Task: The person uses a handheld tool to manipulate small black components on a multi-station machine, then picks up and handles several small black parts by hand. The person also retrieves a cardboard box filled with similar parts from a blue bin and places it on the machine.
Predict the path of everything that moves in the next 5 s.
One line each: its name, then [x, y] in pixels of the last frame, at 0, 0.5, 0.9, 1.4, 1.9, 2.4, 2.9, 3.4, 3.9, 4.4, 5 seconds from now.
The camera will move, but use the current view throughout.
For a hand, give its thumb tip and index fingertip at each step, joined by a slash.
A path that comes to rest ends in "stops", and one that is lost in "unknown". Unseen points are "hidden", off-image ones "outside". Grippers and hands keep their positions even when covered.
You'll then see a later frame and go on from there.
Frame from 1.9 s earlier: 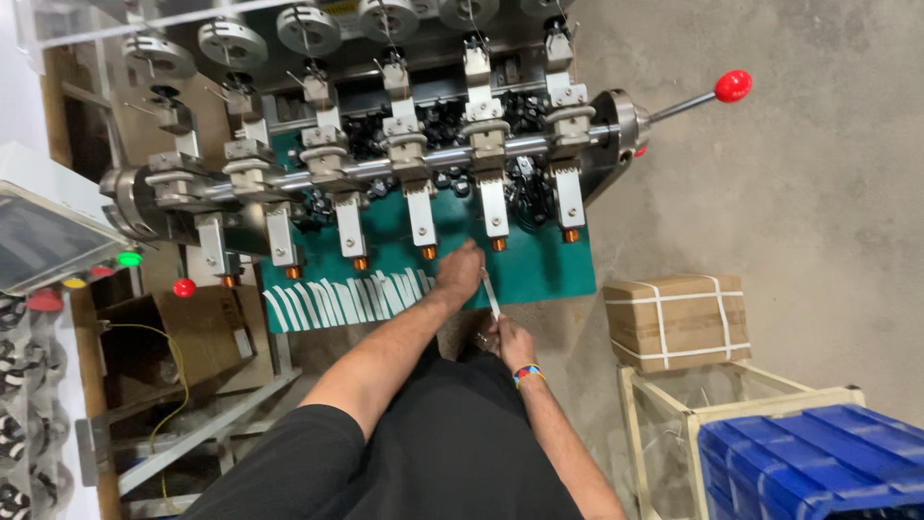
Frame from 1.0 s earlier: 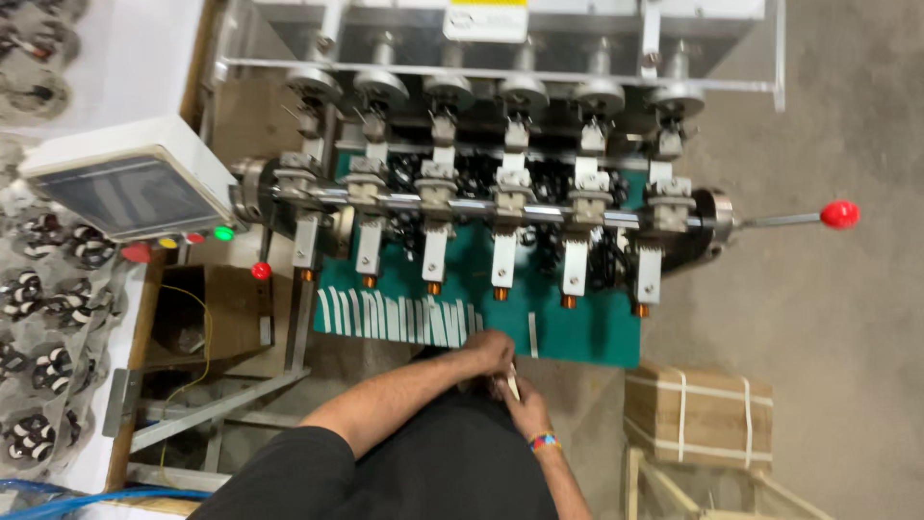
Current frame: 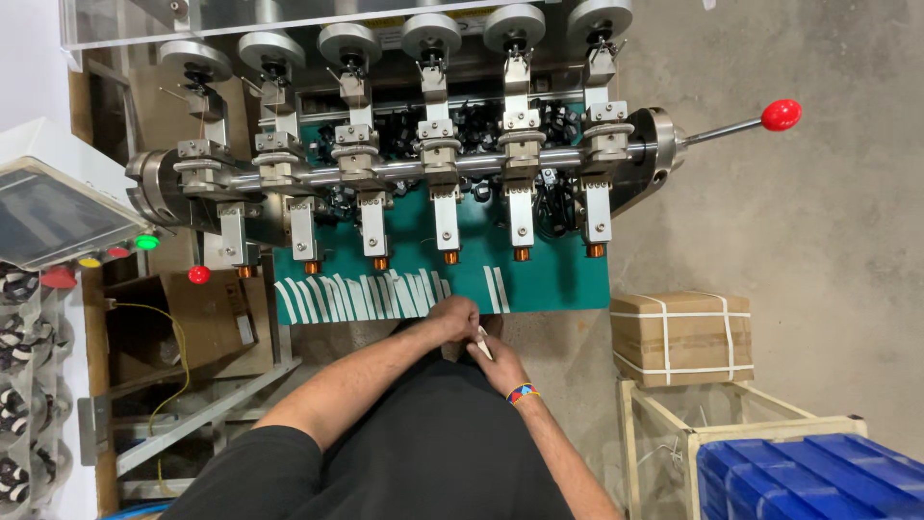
roll of masking tape: [484, 347] [483, 350] [474, 349] [478, 345] [470, 348] [464, 342] [468, 354] [464, 342] [468, 307] [396, 222] [396, 222]
strip of white tape: hidden hidden hidden hidden [463, 323] [465, 292] stops
strip of white tape: hidden hidden hidden hidden hidden hidden [460, 314] [457, 293] stops
left hand: [478, 341]/[470, 331] [479, 280]/[477, 265] [470, 339]/[462, 328] [470, 261]/[469, 270] [463, 305]/[459, 307] [454, 282]/[447, 258] [456, 285]/[452, 277] [448, 289]/[441, 263] [343, 417]/[334, 413] [368, 419]/[368, 414] [356, 359]/[356, 352]
right hand: [469, 342]/[472, 340] [476, 302]/[468, 328] [460, 348]/[463, 344] [474, 308]/[464, 334] [463, 339]/[459, 346] [457, 319]/[457, 339] [468, 333]/[459, 348] [453, 324]/[458, 345] [453, 332]/[458, 322] [484, 266]/[488, 244] [558, 233]/[575, 222]

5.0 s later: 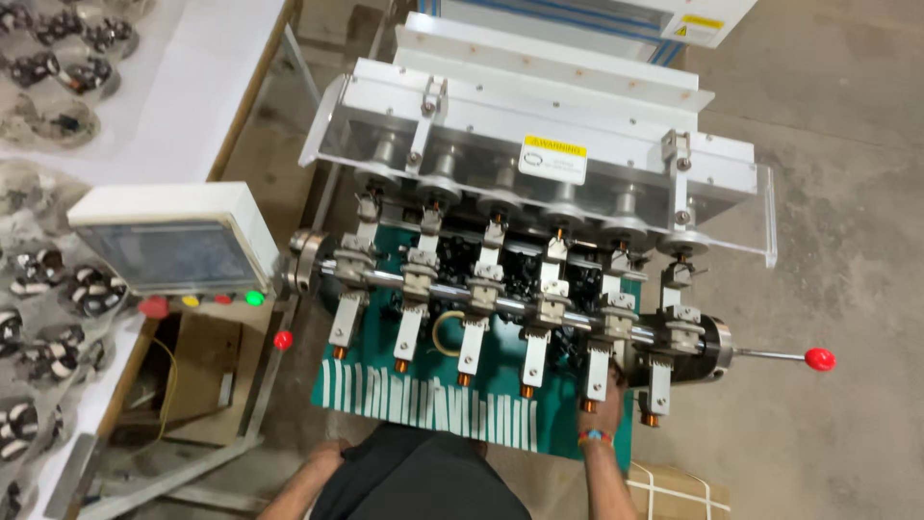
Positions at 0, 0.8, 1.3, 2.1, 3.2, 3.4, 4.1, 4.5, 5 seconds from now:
black-handled scissors: hidden [816, 362] [743, 327] [786, 339] [671, 323] [669, 324] [660, 319] [600, 306] [576, 295]
left hand: [364, 458]/[362, 449] [611, 350]/[606, 350] [695, 299]/[674, 301] [708, 288]/[697, 285] [635, 287]/[617, 285] [634, 276]/[619, 279] [571, 269]/[553, 269] [558, 269]/[545, 271] [494, 246]/[477, 248]
right hand: [588, 383]/[605, 377] [806, 395]/[833, 347] [752, 352]/[747, 319] [800, 355]/[793, 330] [680, 347]/[687, 302] [688, 343]/[689, 313] [673, 348]/[675, 304] [613, 328]/[615, 293] [581, 325]/[595, 283]

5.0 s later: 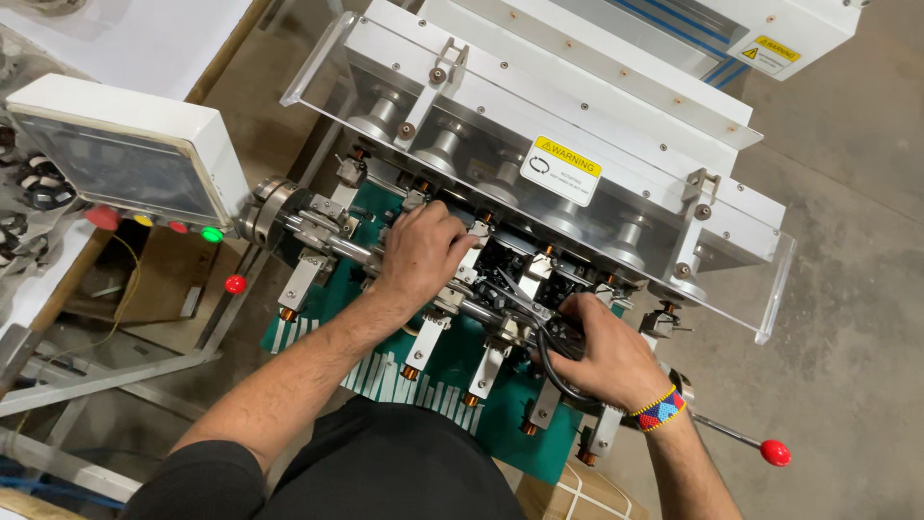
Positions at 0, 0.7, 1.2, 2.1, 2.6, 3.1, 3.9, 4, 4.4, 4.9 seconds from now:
black-handled scissors: [546, 321] [500, 341] [432, 283] [387, 246] [385, 249] [365, 311] hidden hidden hidden hidden
left hand: [476, 245]/[458, 242] [461, 252]/[448, 252] [428, 231]/[411, 227] [357, 185]/[338, 181] [363, 189]/[345, 189] [345, 186]/[333, 185] [411, 296]/[406, 290] [446, 364]/[440, 354] [590, 437]/[589, 402] [574, 484]/[578, 471]
right hand: [540, 355]/[569, 312] [508, 371]/[519, 334] [432, 315]/[463, 270] [374, 285]/[417, 244] [373, 286]/[418, 249] [377, 345]/[391, 307] [547, 366]/[566, 359] [561, 361]/[575, 353] [463, 469]/[469, 458] [549, 495]/[550, 486]

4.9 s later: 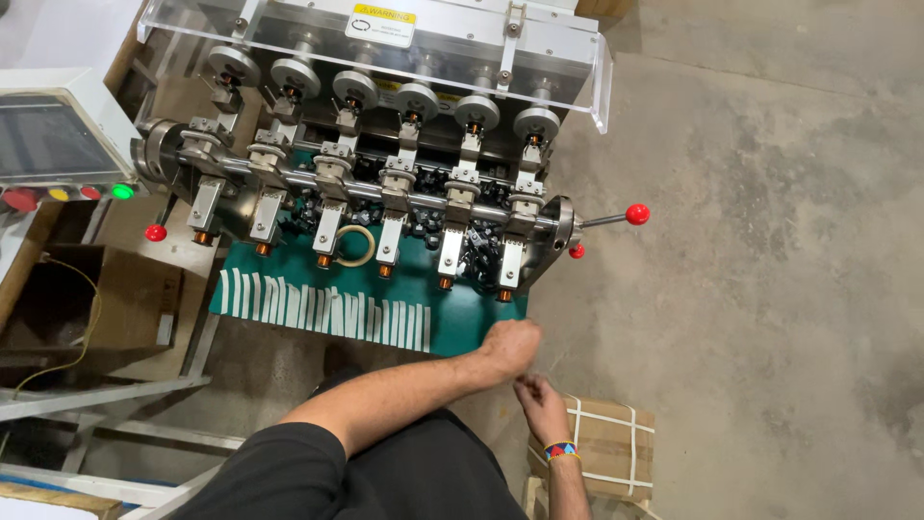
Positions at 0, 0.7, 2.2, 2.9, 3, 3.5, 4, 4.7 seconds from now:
black bobbin with copper winding: [505, 295] [503, 301] [369, 315] [361, 330] [356, 326] [364, 319] [342, 311] [361, 338]
strip of white tape: [426, 328] [426, 328] [426, 328] [426, 328] [423, 331] [380, 353] [358, 328] [373, 343]
left hand: [527, 355]/[529, 342] [436, 366]/[444, 355] [377, 331]/[378, 317] [372, 351]/[366, 322] [372, 345]/[365, 313] [364, 339]/[373, 316] [347, 325]/[359, 311] [359, 356]/[377, 299]
right hand: [517, 383]/[520, 379] [515, 298]/[500, 311] [362, 350]/[353, 369] [428, 311]/[430, 309] [421, 331]/[424, 329] [380, 336]/[387, 319] [366, 347]/[362, 350] [383, 338]/[386, 335]

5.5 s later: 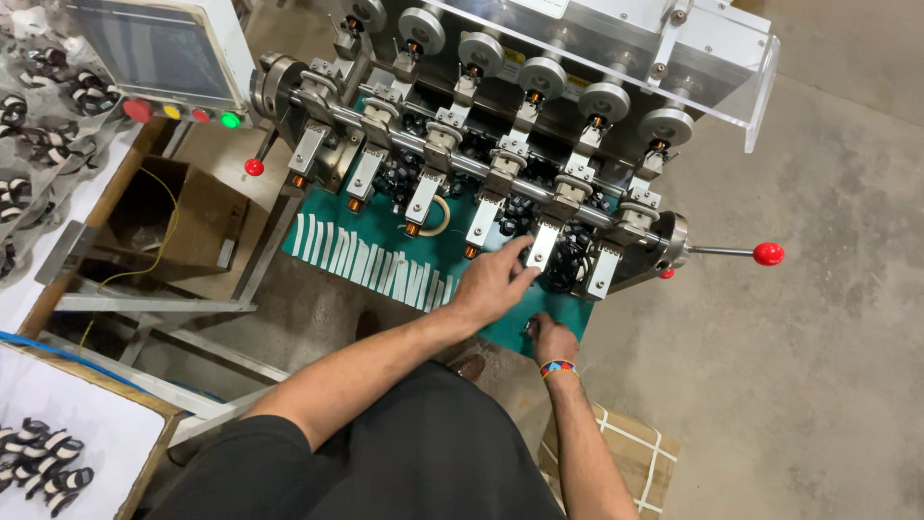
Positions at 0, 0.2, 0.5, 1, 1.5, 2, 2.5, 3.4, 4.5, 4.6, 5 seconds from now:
black bobbin with copper winding: [528, 273] [514, 282] [492, 296] [457, 319] [429, 284] [459, 286] [442, 300] [448, 303] [443, 311] [449, 312] [502, 352]
strip of white tape: [475, 305] [475, 305] [475, 305] [475, 305] [475, 305] [475, 305] [475, 305] [446, 333] [449, 315] [454, 316] hidden
left hand: [536, 275]/[528, 245] [567, 292]/[567, 286] [504, 316]/[512, 309] [440, 336]/[459, 317] [429, 297]/[440, 279] [453, 297]/[458, 281] [442, 315]/[437, 291] [441, 313]/[454, 289] [440, 326]/[467, 277] [444, 330]/[465, 279] [472, 322]/[467, 303]
right hand: [532, 325]/[535, 318] [525, 338]/[535, 338] [535, 315]/[533, 304] [478, 315]/[462, 345] [431, 325]/[432, 324] [440, 327]/[426, 337] [484, 306]/[489, 296] [458, 319]/[472, 296] [458, 311]/[461, 309] [465, 312]/[468, 308] [502, 358]/[507, 347]

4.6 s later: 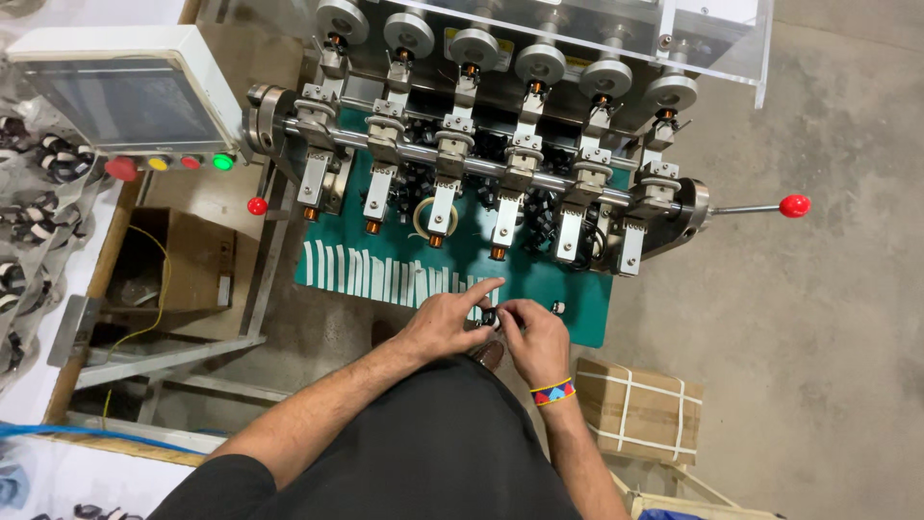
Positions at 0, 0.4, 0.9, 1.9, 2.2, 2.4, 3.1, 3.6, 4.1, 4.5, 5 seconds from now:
black bobbin with copper winding: [489, 316] [536, 340] [551, 308] stops
black bobbin with copper winding: [497, 253] [497, 253] [497, 253] [460, 292] [468, 290] [488, 312] [465, 294] [447, 301] [460, 295] [477, 305] [485, 323]
strip of white tape: [495, 296] [495, 296] [495, 296] [495, 296] [495, 296] [495, 296] [495, 296] [471, 321] [467, 308] [480, 308] [491, 322]
left hand: [486, 334]/[497, 280] [505, 319]/[494, 300] [534, 267]/[537, 264] [455, 297]/[467, 277] [466, 305]/[473, 278] [481, 321]/[493, 297] [469, 307]/[458, 291] [455, 317]/[448, 286] [460, 307]/[466, 284] [465, 304]/[476, 303] [478, 339]/[497, 288]
right hand: [503, 312]/[504, 307] [535, 346]/[538, 334] [543, 323]/[551, 306] [492, 296]/[464, 331] [483, 327]/[486, 327] [513, 285]/[508, 291] [501, 303]/[504, 289] [473, 325]/[474, 317] [477, 327]/[483, 317] [494, 313]/[494, 310] [495, 322]/[495, 313]

